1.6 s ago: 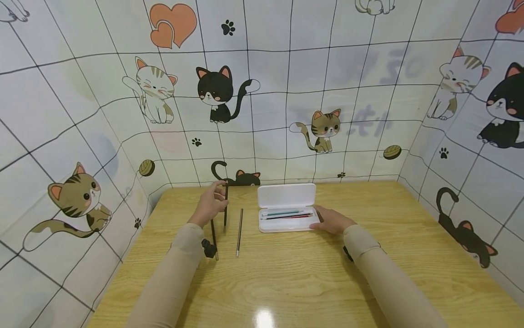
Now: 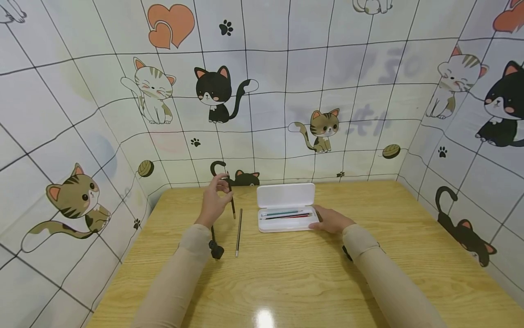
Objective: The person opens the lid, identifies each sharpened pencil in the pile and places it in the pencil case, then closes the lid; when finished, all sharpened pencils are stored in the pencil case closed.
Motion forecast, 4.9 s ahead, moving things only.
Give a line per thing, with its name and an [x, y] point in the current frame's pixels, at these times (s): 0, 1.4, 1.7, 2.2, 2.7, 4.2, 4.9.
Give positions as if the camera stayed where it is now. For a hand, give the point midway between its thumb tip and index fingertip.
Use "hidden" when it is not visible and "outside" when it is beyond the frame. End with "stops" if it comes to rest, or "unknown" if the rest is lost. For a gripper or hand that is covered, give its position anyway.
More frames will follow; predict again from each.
black sharpened pencil: [231, 196] [260, 194] [262, 196] [265, 195] [277, 197] [288, 216] [288, 216]
left hand: [234, 183] [263, 183] [266, 185] [271, 187] [283, 196] [278, 196] [263, 187]

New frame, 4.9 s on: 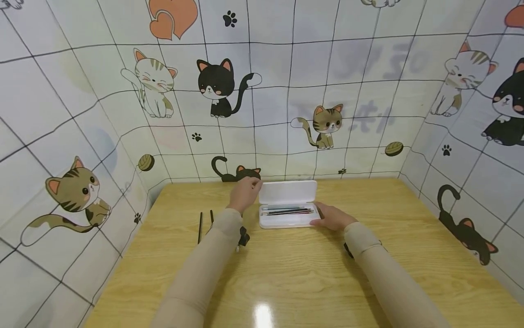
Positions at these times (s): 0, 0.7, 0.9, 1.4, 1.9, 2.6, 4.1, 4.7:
left hand: [265, 183] [267, 195] [267, 197] [268, 202] [267, 202] [268, 210] [268, 214] [269, 215]
right hand: [314, 212] [316, 210] [317, 206] [322, 198] [320, 201] [320, 208] [317, 213] [316, 213]

